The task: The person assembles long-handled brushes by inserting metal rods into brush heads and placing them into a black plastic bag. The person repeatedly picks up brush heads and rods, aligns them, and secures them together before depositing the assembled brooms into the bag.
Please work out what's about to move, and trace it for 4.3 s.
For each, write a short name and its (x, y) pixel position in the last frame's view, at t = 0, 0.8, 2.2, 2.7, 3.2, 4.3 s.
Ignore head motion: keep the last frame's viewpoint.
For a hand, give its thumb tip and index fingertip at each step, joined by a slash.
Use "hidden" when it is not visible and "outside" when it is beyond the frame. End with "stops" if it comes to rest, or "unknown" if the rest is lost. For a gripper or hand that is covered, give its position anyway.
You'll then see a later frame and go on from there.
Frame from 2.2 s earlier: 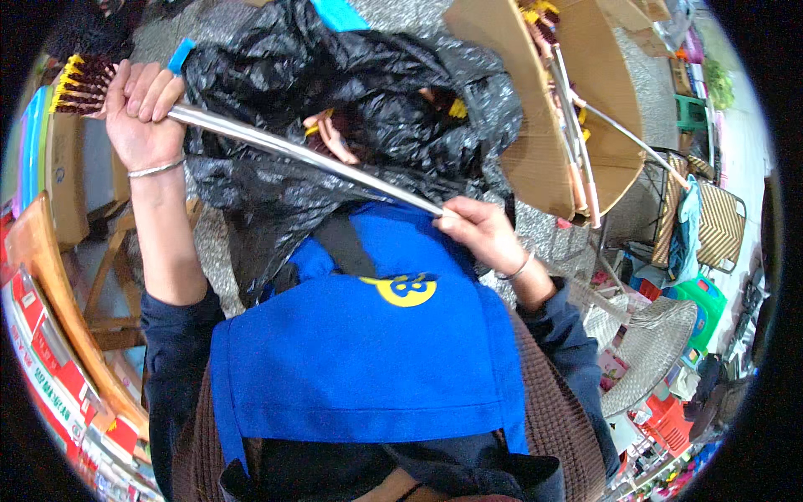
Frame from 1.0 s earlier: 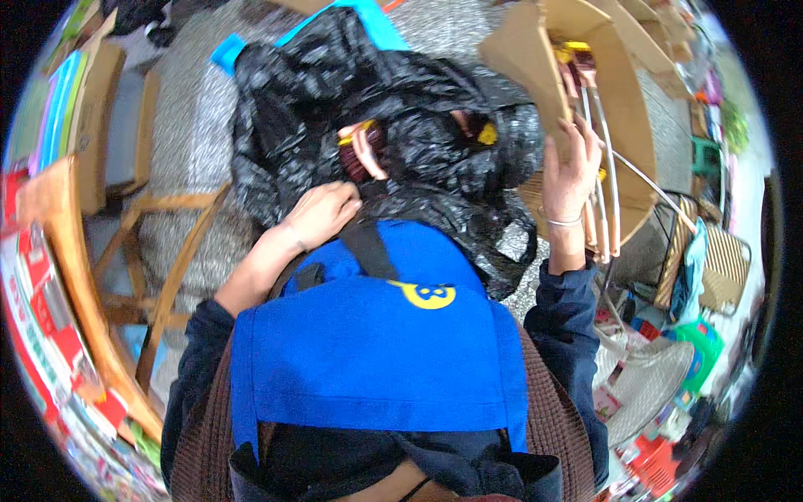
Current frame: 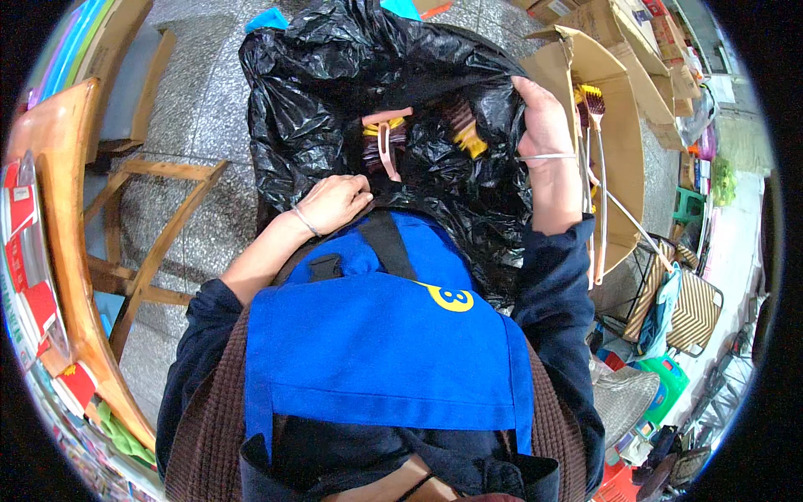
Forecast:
black plastic bag: (389, 125) (385, 131) (382, 117) (384, 124) (393, 128) (572, 144)
blue plastic stool: (339, 15) (339, 15) (339, 15) (339, 15) (339, 15) (364, 99)
left hand: (368, 196)/(363, 193) (373, 172)/(373, 166) (365, 163)/(372, 139) (311, 111)/(279, 89) (382, 86)/(380, 90) (386, 177)/(398, 125)
right hand: (516, 78)/(500, 75) (512, 117)/(511, 110) (419, 150)/(413, 123) (452, 133)/(486, 118) (443, 111)/(434, 105) (556, 187)/(565, 183)

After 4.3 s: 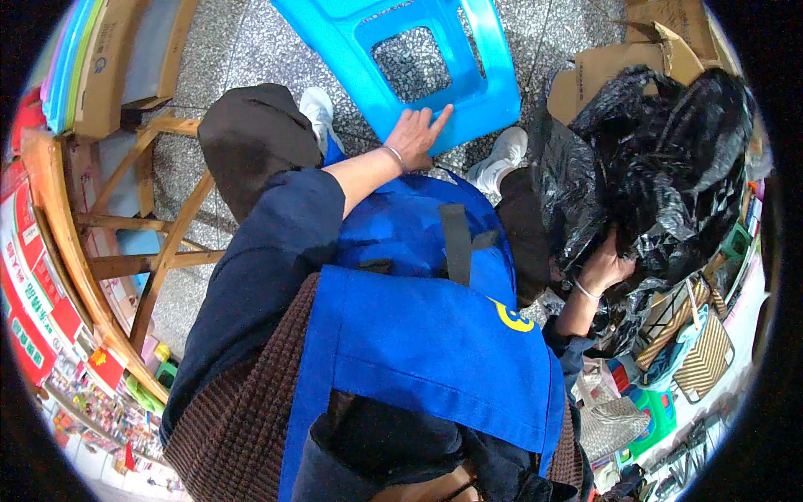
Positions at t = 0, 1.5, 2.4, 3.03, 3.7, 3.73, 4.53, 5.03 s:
black plastic bag: (646, 176) (655, 155) (686, 169) (686, 269) (666, 254) (669, 252) (680, 336) (649, 271)
blue plastic stool: (412, 65) outside (242, 85) (205, 45) stops
large open cardboard box: (615, 75) (615, 75) (615, 75) (615, 75) (615, 75) (615, 75) (615, 75) (656, 148)
left hand: (429, 159)/(450, 103) (103, 80)/(119, 55) (161, 95)/(172, 84) (440, 213)/(436, 211) (385, 235)/(390, 234) (387, 232)/(391, 232) (533, 102)/(516, 99) (638, 112)/(623, 95)
right hand: (616, 224)/(627, 220) (624, 207)/(634, 211) (693, 249)/(690, 248) (648, 341)/(650, 334) (616, 303)/(619, 294) (616, 300)/(620, 291) (635, 372)/(641, 368) (612, 287)/(627, 285)

